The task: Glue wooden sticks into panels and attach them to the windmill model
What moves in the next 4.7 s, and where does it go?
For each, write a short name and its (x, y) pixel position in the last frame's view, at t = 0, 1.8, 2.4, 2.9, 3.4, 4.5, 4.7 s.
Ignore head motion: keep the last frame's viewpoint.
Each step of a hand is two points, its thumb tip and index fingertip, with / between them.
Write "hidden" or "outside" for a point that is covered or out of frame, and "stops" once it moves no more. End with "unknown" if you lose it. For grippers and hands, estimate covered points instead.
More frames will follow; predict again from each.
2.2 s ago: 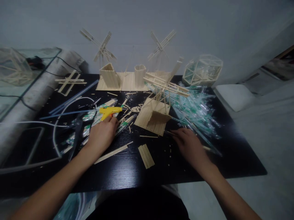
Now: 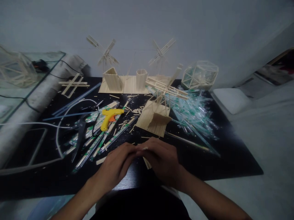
black cutting shears: (81, 132) (81, 132) hidden hidden (90, 143) (113, 134) (124, 137)
bare wooden chopstick: (145, 149) (165, 138) (163, 136) (181, 135) (161, 138) (149, 152) (149, 156)
bare wooden chopstick: hidden (165, 141) (163, 139) (181, 139) (160, 145) stops
left hand: (133, 154)/(140, 152) (103, 124)/(101, 126) unknown
right hand: (139, 152)/(135, 154) (186, 133)/(187, 132) (181, 130)/(182, 129) (201, 126)/(209, 130) (179, 141)/(188, 145) (167, 160)/(178, 163) (160, 163)/(161, 163)

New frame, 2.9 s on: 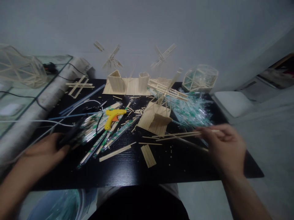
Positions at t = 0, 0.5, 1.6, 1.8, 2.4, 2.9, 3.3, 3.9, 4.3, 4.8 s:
black cutting shears: hidden (96, 141) (120, 132) (129, 136) (137, 148) (139, 149) (139, 149) (139, 147) (140, 148) (138, 152)
bare wooden chopstick: (180, 134) (162, 137) (150, 150) (149, 154) hidden hidden hidden hidden hidden hidden
bare wooden chopstick: (179, 137) (160, 144) stops
right hand: (199, 126)/(207, 130) (178, 141)/(187, 145) (167, 158)/(177, 162) (160, 162)/(161, 161) (149, 146)/(145, 149) (152, 145)/(147, 151) (151, 144)/(146, 150) (152, 144)/(150, 154) (152, 145)/(151, 156) (151, 148)/(152, 163)

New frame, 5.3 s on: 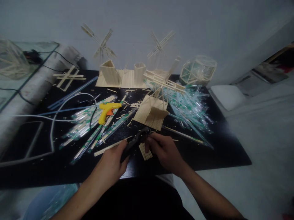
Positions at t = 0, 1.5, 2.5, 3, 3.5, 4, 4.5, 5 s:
black cutting shears: (134, 142) (135, 143) (121, 144) (104, 127) (104, 123) (83, 119) (82, 120) (97, 97)
short wooden stick: (148, 131) (148, 131) (148, 131) (148, 131) (148, 131) (148, 131) (145, 131) (142, 142)
bare wooden chopstick: hidden hidden (168, 169) (147, 138) (142, 136) (126, 146) (122, 146) (128, 142)
left hand: (126, 153)/(131, 148) (124, 152)/(123, 149) (129, 150)/(126, 155) (120, 139)/(118, 135) (122, 135)/(118, 133) (107, 130)/(103, 129) (104, 126)/(101, 128) (118, 112)/(113, 112)
right hand: (147, 137)/(148, 151) (147, 136)/(149, 150) (161, 133)/(158, 132) (169, 132)/(172, 137) (167, 136)/(171, 140) (154, 148)/(156, 149) (150, 133)/(146, 133) (140, 143)/(138, 144)

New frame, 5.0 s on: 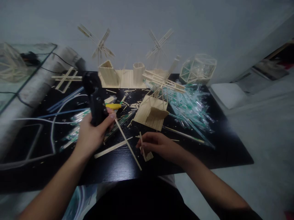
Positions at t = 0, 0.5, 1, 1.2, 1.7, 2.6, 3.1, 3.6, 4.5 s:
black cutting shears: (96, 99) (116, 96) (123, 112) (130, 130) (138, 151) (139, 152) (123, 141) (133, 138) (133, 136)
short wooden stick: (142, 144) (140, 158) (142, 156) (143, 152) (143, 159) (143, 159) hidden hidden hidden
bare wooden chopstick: (128, 144) (134, 143) (136, 141) (139, 143) (139, 139) (140, 140) (139, 125) (135, 123) (134, 120)
left hand: (117, 114)/(113, 113) (128, 112)/(125, 112) (135, 125)/(128, 114) (138, 148)/(132, 128) (140, 165)/(140, 139) (141, 166)/(139, 139) (118, 149)/(118, 135) (124, 150)/(126, 136) (117, 149)/(124, 142)
right hand: (140, 145)/(138, 145) (138, 159)/(136, 156) (136, 157)/(137, 156) (138, 152)/(139, 152) (138, 156)/(136, 152) (138, 153)/(139, 155) (146, 139)/(142, 139) (148, 139)/(143, 143) (149, 137)/(143, 140)

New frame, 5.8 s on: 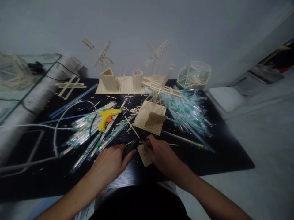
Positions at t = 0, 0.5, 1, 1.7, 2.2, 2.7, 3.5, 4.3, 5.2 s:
yellow hot glue gun: (107, 115) (107, 115) (107, 115) (107, 115) (107, 115) (107, 115) (107, 115) (107, 115) (104, 102)
black cutting shears: (131, 148) (122, 155) (128, 162) (113, 142) (104, 142) (107, 139) (111, 136) (106, 147) (106, 147)
bare wooden chopstick: (133, 128) (132, 134) (142, 154) (154, 121) (137, 127) (138, 132) (142, 133) (142, 133) hidden
left hand: (132, 149)/(123, 155) (128, 155)/(120, 161) (132, 163)/(123, 166) (113, 150)/(107, 164) (103, 153)/(102, 158) unknown
right hand: (147, 146)/(145, 146) (142, 134)/(141, 138) (137, 145)/(138, 153) (152, 126)/(154, 133) (140, 133)/(143, 137) (143, 136)/(144, 137) (150, 137)/(149, 140) (153, 140)/(149, 140) (149, 133)/(147, 133)

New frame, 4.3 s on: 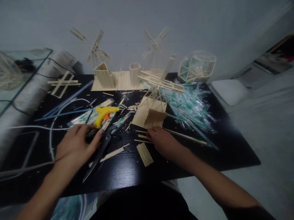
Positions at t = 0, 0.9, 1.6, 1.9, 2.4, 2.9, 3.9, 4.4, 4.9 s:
yellow hot glue gun: (105, 112) (99, 100) (117, 114) (116, 114) (110, 114) (111, 115) (115, 120) (120, 133) (122, 133)
short wooden stick: (145, 136) (143, 131) (134, 137) (133, 134) (136, 129) (137, 130) (143, 136) (146, 133) (146, 133)
left hand: (102, 131)/(96, 129) (96, 107)/(93, 108) (132, 126)/(129, 128) (130, 125)/(126, 128) (122, 127)/(117, 127) (121, 130)/(115, 129) (120, 133)/(119, 129) (120, 140)/(122, 139) (122, 140)/(126, 138)
right hand: (153, 138)/(149, 139) (148, 132)/(146, 132) (132, 140)/(133, 134) (132, 139)/(132, 127) (138, 138)/(134, 119) (137, 139)/(135, 121) (144, 153)/(141, 126) (146, 152)/(143, 123) (146, 153)/(143, 123)

